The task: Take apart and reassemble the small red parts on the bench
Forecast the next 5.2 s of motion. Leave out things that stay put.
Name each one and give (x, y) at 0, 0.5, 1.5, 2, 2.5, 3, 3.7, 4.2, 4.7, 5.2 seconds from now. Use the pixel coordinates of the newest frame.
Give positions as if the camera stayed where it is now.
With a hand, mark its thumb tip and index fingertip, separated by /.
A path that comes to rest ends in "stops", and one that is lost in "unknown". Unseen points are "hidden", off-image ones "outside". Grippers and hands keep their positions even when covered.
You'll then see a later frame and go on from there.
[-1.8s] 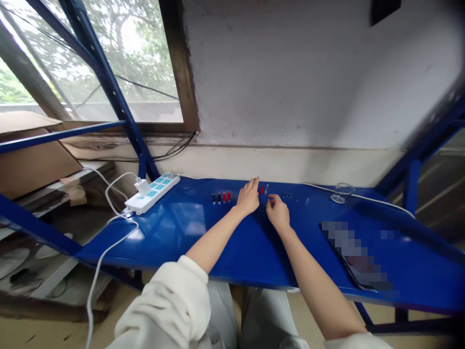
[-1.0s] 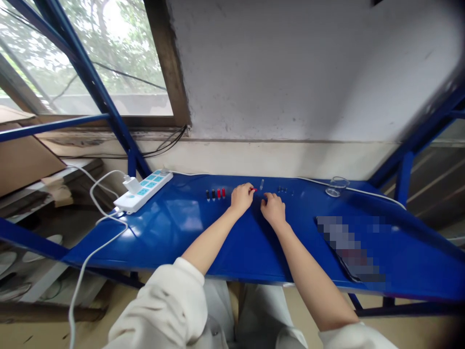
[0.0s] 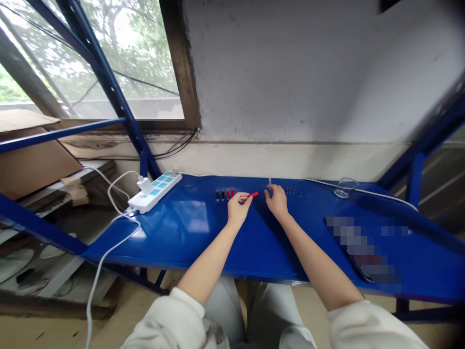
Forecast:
small red plastic part: (254, 195) (253, 194) (249, 193) (240, 194) (240, 193) (240, 193) hidden hidden (252, 197) (257, 198)
small clear plastic cap: (270, 182) (263, 191) hidden hidden hidden hidden hidden hidden (258, 198) (257, 199)
left hand: (252, 197)/(250, 195) (250, 196)/(248, 194) (239, 189)/(239, 183) (226, 188)/(228, 185) (244, 194)/(244, 198) (254, 204)/(253, 209) (243, 200)/(238, 186) (244, 198)/(239, 184) (247, 195)/(250, 194) (252, 195)/(253, 195)
right hand: (268, 190)/(267, 187) (271, 188)/(270, 191) (248, 197)/(249, 196) (240, 198)/(240, 199) (251, 196)/(251, 191) (264, 198)/(261, 196) (265, 199)/(260, 196) (262, 199)/(258, 196) (263, 196)/(261, 198) (264, 193)/(263, 205)

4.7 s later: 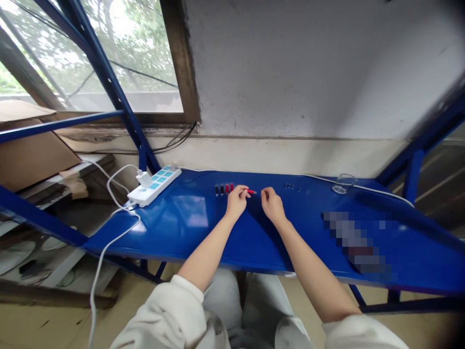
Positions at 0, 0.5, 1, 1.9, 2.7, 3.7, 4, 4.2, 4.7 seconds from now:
small red plastic part: (251, 192) (256, 192) (248, 191) (250, 196) (259, 195) (263, 180) stops
small red plastic part: (232, 188) (232, 188) (232, 188) (232, 188) (232, 188) (232, 188) (232, 188) (236, 189) (247, 190)
small clear plastic cap: (257, 193) (256, 193) (254, 194) (250, 187) hidden (267, 178) stops
left hand: (246, 190)/(249, 189) (251, 190)/(252, 189) (242, 185)/(244, 189) (249, 188)/(251, 190) (249, 196)/(252, 197) (255, 203)/(257, 205) (245, 196)/(240, 181) (240, 195)/(232, 179) (241, 190)/(244, 188)
right hand: (262, 191)/(260, 193) (263, 188)/(262, 200) (257, 192)/(256, 189) (252, 196)/(251, 195) (259, 196)/(260, 198) (266, 184)/(265, 183) (266, 184)/(266, 183) (267, 186)/(268, 185) (256, 190)/(256, 196)

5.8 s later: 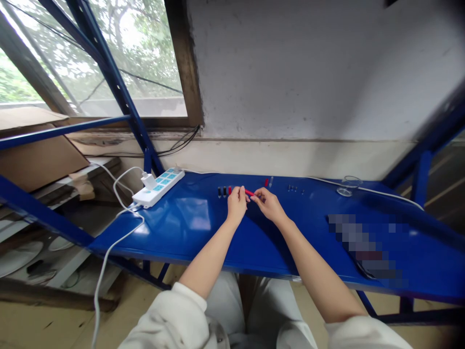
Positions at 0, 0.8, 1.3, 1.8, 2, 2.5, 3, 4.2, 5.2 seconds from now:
small red plastic part: (249, 193) (253, 196) (269, 191) (267, 184) stops
small red plastic part: (230, 190) (230, 190) (230, 190) (230, 190) (230, 190) (230, 190) (230, 190) (254, 191) (250, 195)
small clear plastic cap: (255, 197) hidden hidden (272, 184) stops
left hand: (244, 188)/(246, 195) (250, 191)/(251, 197) (252, 196)/(253, 197) (257, 199)/(257, 202) (258, 200)/(258, 203) (257, 202)/(259, 204) (239, 196)/(230, 180) (248, 191)/(251, 189) (247, 192)/(249, 193)
right hand: (253, 197)/(254, 197) (250, 201)/(251, 202) (267, 194)/(269, 196) (267, 189)/(268, 189) (266, 188)/(268, 189) (267, 188)/(271, 190) (270, 191)/(276, 192) (260, 188)/(259, 198) (253, 195)/(254, 195)

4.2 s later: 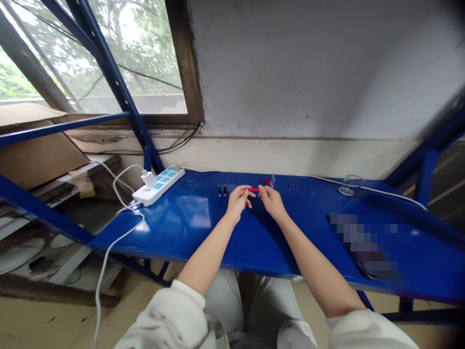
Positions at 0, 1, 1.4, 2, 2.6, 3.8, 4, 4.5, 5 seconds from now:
small red plastic part: (254, 190) (250, 194) (248, 198) (268, 188) stops
small black plastic part: (225, 189) (225, 189) (225, 189) (225, 189) (225, 189) hidden hidden (253, 192) (253, 191)
small clear plastic cap: hidden hidden (252, 191) (272, 185) stops
left hand: (249, 189)/(251, 188) (248, 190)/(250, 192) (248, 191)/(250, 193) (247, 198)/(250, 197) (251, 200)/(254, 199) (231, 193)/(221, 180) (230, 191)/(229, 187) (251, 189)/(253, 189) (248, 188)/(250, 187)
right hand: (261, 186)/(260, 197) (254, 194)/(254, 193) (250, 200)/(250, 202) (266, 192)/(269, 194) (267, 189)/(268, 191) (269, 193)/(273, 198) (260, 194)/(265, 203) (261, 187)/(260, 200) (258, 189)/(258, 196)

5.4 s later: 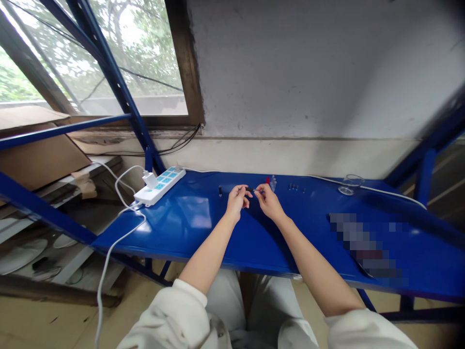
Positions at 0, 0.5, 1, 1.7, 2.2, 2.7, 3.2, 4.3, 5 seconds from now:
small black plastic part: (251, 191) (249, 192) (247, 191) (254, 196) (269, 192) (268, 189) stops
small black plastic part: (220, 190) (220, 190) (220, 190) (220, 190) (220, 190) (220, 190) (220, 190) (227, 190) (251, 191)
small clear plastic cap: hidden hidden (255, 186) (267, 189) (274, 191) stops
small clear plastic cap: hidden hidden hidden hidden hidden hidden hidden (231, 186) (255, 193)
right hand: (257, 193)/(256, 190) (255, 196)/(253, 196) (257, 194)/(256, 194) (253, 199)/(252, 200) (269, 195)/(271, 198) (266, 192)/(269, 195) (270, 194)/(272, 194) (273, 197)/(278, 197) (256, 190)/(256, 200)

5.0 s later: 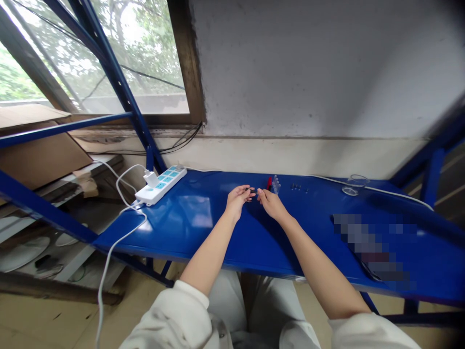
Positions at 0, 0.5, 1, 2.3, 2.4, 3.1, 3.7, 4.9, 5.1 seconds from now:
small black plastic part: (253, 191) (251, 190) (251, 190) (239, 186) (253, 193) (268, 193) hidden (251, 193) (256, 193)
small clear plastic cap: (257, 193) (257, 191) (256, 192) (265, 192) (275, 192) (276, 193) (276, 192) (261, 194) hidden
left hand: (250, 190)/(249, 187) (249, 190)/(248, 186) (248, 189)/(246, 186) (247, 187)/(246, 188) (259, 194)/(256, 194) (272, 196)/(269, 197) (270, 196)/(274, 192) (254, 193)/(255, 191) (257, 195)/(260, 187)
right hand: (259, 190)/(258, 200) (258, 190)/(258, 196) (259, 191)/(258, 192) (271, 201)/(271, 200) (276, 200)/(277, 199) (278, 198)/(279, 198) (277, 198)/(278, 198) (264, 201)/(266, 201) (265, 201)/(266, 201)

